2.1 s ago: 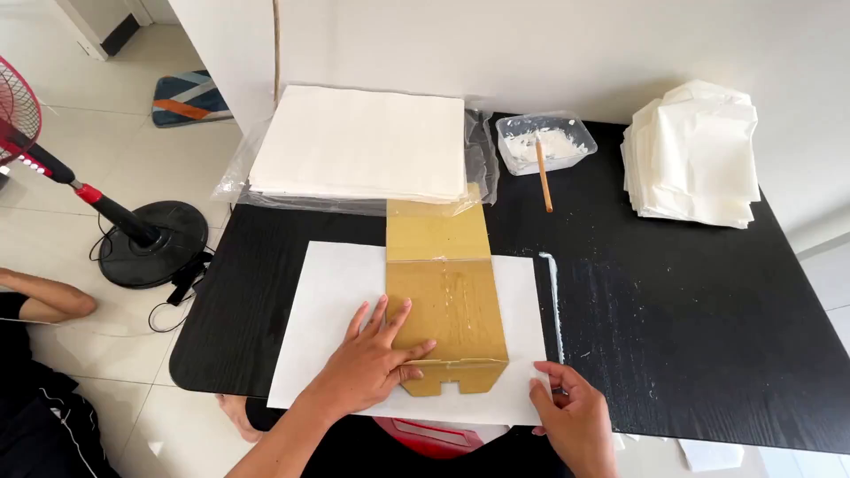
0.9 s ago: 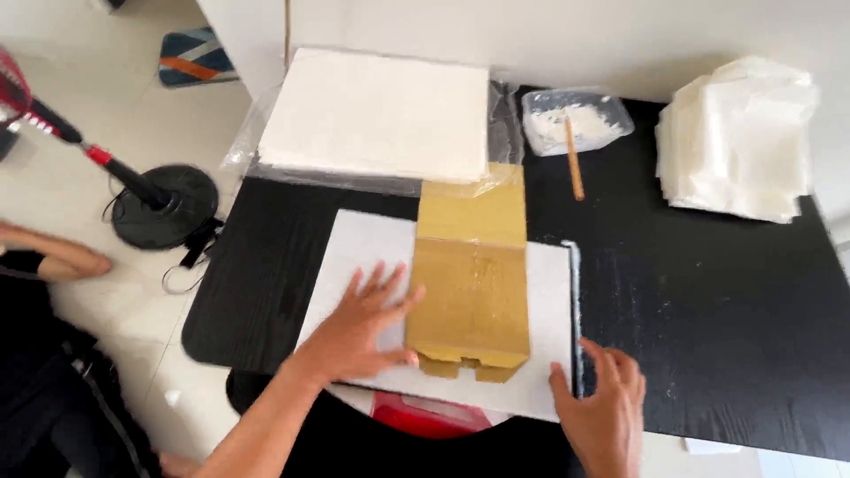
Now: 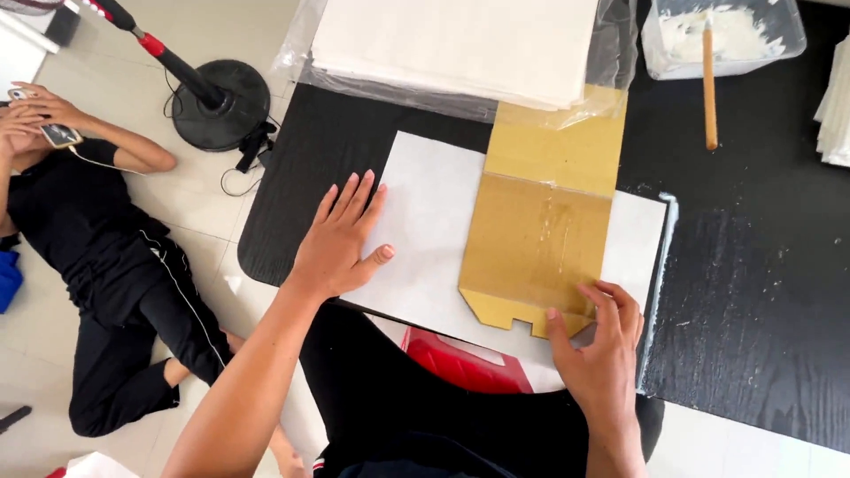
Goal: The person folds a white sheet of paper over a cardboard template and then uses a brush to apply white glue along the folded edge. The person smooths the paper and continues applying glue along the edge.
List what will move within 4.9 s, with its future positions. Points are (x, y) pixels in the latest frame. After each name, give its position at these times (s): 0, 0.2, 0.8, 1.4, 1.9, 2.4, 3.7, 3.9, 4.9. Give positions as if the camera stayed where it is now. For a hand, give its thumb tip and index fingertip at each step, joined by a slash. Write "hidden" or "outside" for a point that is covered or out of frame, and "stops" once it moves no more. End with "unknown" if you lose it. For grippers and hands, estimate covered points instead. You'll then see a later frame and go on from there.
white sheet of paper: (452, 252) (452, 252) (452, 252) (452, 252) (452, 252) (452, 252) (466, 237) stops
left hand: (395, 247)/(383, 188) (395, 248)/(382, 186) (394, 249)/(376, 178) (395, 255)/(373, 177) (395, 260)/(370, 177) (471, 307)/(460, 239) (501, 338)/(469, 230) (502, 338)/(472, 229) (496, 333)/(473, 228)
right hand: (552, 316)/(576, 287) (553, 314)/(580, 290) (558, 311)/(584, 290) (556, 309)/(580, 291) (554, 308)/(581, 290) (550, 313)/(586, 282) (525, 338)/(596, 275) (536, 341)/(586, 280) (537, 339)/(582, 285)

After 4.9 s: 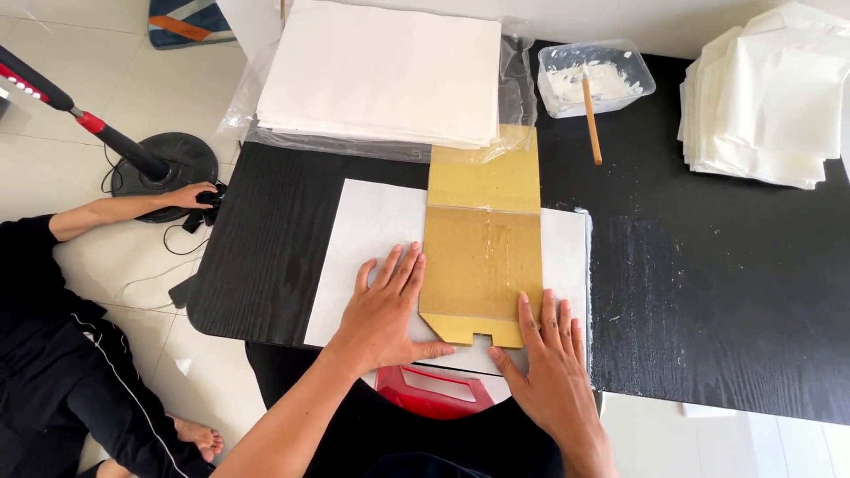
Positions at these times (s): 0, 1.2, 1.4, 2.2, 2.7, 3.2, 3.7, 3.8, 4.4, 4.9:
left hand: (454, 352)/(420, 255) (391, 324)/(363, 245) (390, 323)/(362, 243) (392, 322)/(361, 241) (392, 323)/(361, 241) (434, 356)/(403, 259) (440, 356)/(413, 262) (440, 356)/(413, 261) (440, 357)/(414, 260) (364, 364)/(355, 285)
right hand: (492, 350)/(524, 294) (490, 347)/(520, 295) (492, 347)/(520, 296) (493, 346)/(520, 295) (493, 344)/(522, 294) (501, 347)/(522, 300) (508, 327)/(514, 295) (509, 325)/(513, 294) (503, 326)/(514, 292) (485, 339)/(516, 292)

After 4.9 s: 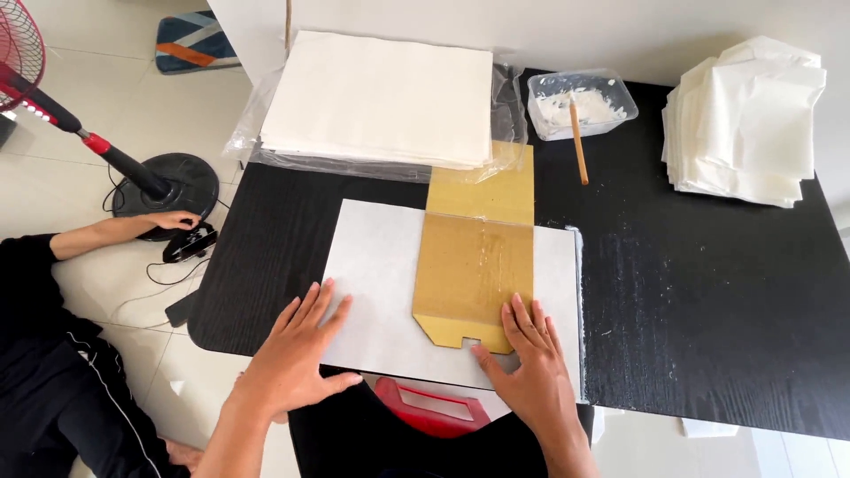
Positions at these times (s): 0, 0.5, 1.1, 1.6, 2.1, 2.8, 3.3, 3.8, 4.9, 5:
white sheet of paper: (405, 292) (404, 294) (426, 285) (464, 297) (468, 300) (477, 296) stops
yellow-brown cardboard template: (477, 246) (494, 226) stops
left hand: (358, 377)/(349, 298) (358, 311)/(294, 251) (405, 262)/(423, 268) (457, 269)/(438, 237) (469, 267)/(436, 223) (475, 295)/(459, 241) (442, 334)/(444, 254) (416, 366)/(439, 254) stops
right hand: (476, 350)/(506, 304) (474, 349)/(505, 303) (475, 346)/(502, 300) (496, 356)/(501, 302) (499, 346)/(497, 303) (482, 351)/(502, 297) (478, 359)/(499, 299) stops

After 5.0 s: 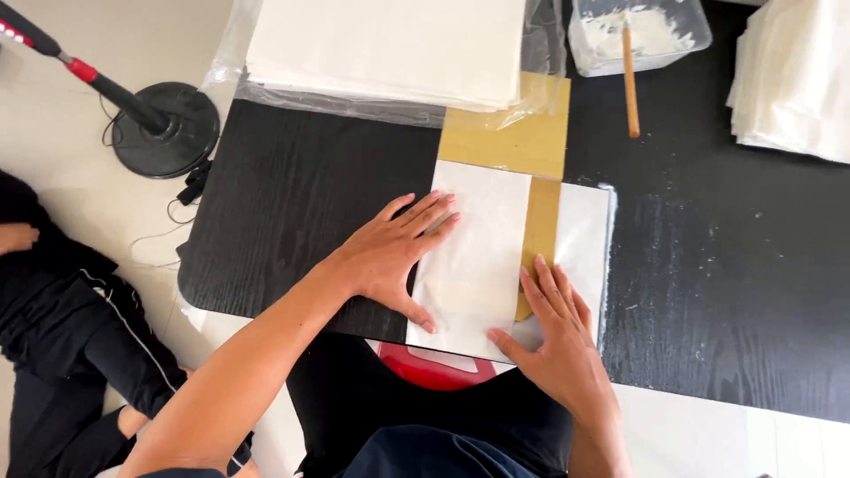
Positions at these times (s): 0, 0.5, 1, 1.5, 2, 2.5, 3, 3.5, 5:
left hand: (433, 336)/(459, 215) (475, 320)/(466, 234) (454, 291)/(444, 220) (450, 301)/(444, 222) (453, 305)/(447, 225) (498, 288)/(495, 202) (489, 309)/(506, 211) (493, 295)/(504, 213) (491, 299)/(503, 213)
right hand: (492, 334)/(523, 269) (515, 317)/(544, 258) (540, 230)/(582, 180) (537, 232)/(585, 177) (578, 234)/(611, 224) (555, 225)/(550, 241) (543, 232)/(537, 230) (535, 262)/(537, 230) (535, 262)/(535, 228)

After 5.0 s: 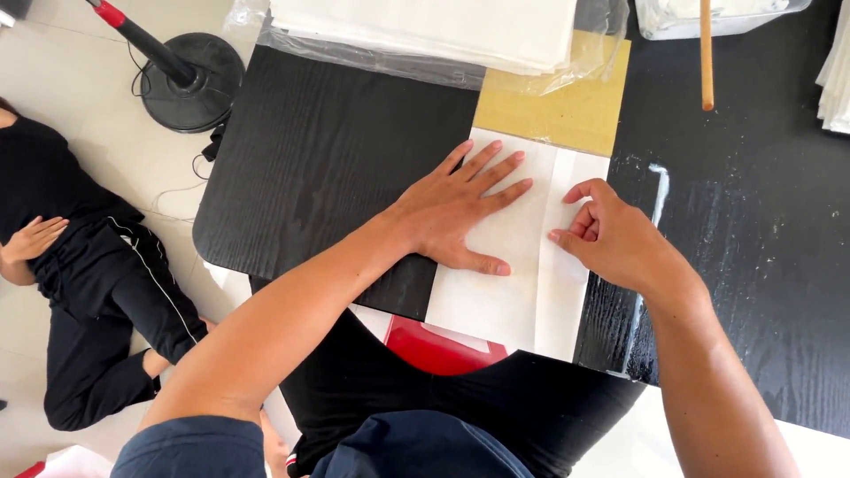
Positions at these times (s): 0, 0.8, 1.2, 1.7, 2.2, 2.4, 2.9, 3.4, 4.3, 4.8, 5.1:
left hand: (510, 278)/(532, 185) (513, 279)/(532, 185) (511, 278)/(532, 183) (513, 279)/(530, 179) (513, 279)/(528, 178) (512, 279)/(528, 177) (513, 281)/(523, 173) (513, 280)/(522, 172) (513, 280)/(521, 172) (512, 275)/(521, 171) (503, 247)/(511, 180)

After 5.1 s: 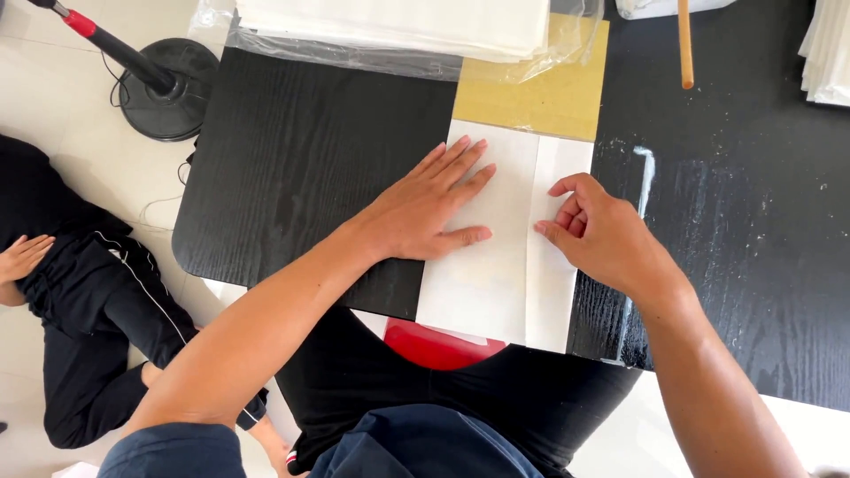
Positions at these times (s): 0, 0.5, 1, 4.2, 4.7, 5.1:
white sheet of paper: (507, 235) (509, 236) (508, 234) (545, 245) (545, 245) (526, 244)
left hand: (490, 238)/(495, 170) (473, 264)/(488, 159) (470, 276)/(486, 190) unknown
right hand: (552, 233)/(553, 200) (550, 219)/(574, 161) (530, 211)/(561, 163) outside (656, 288)/(680, 248) (597, 277)/(633, 223)

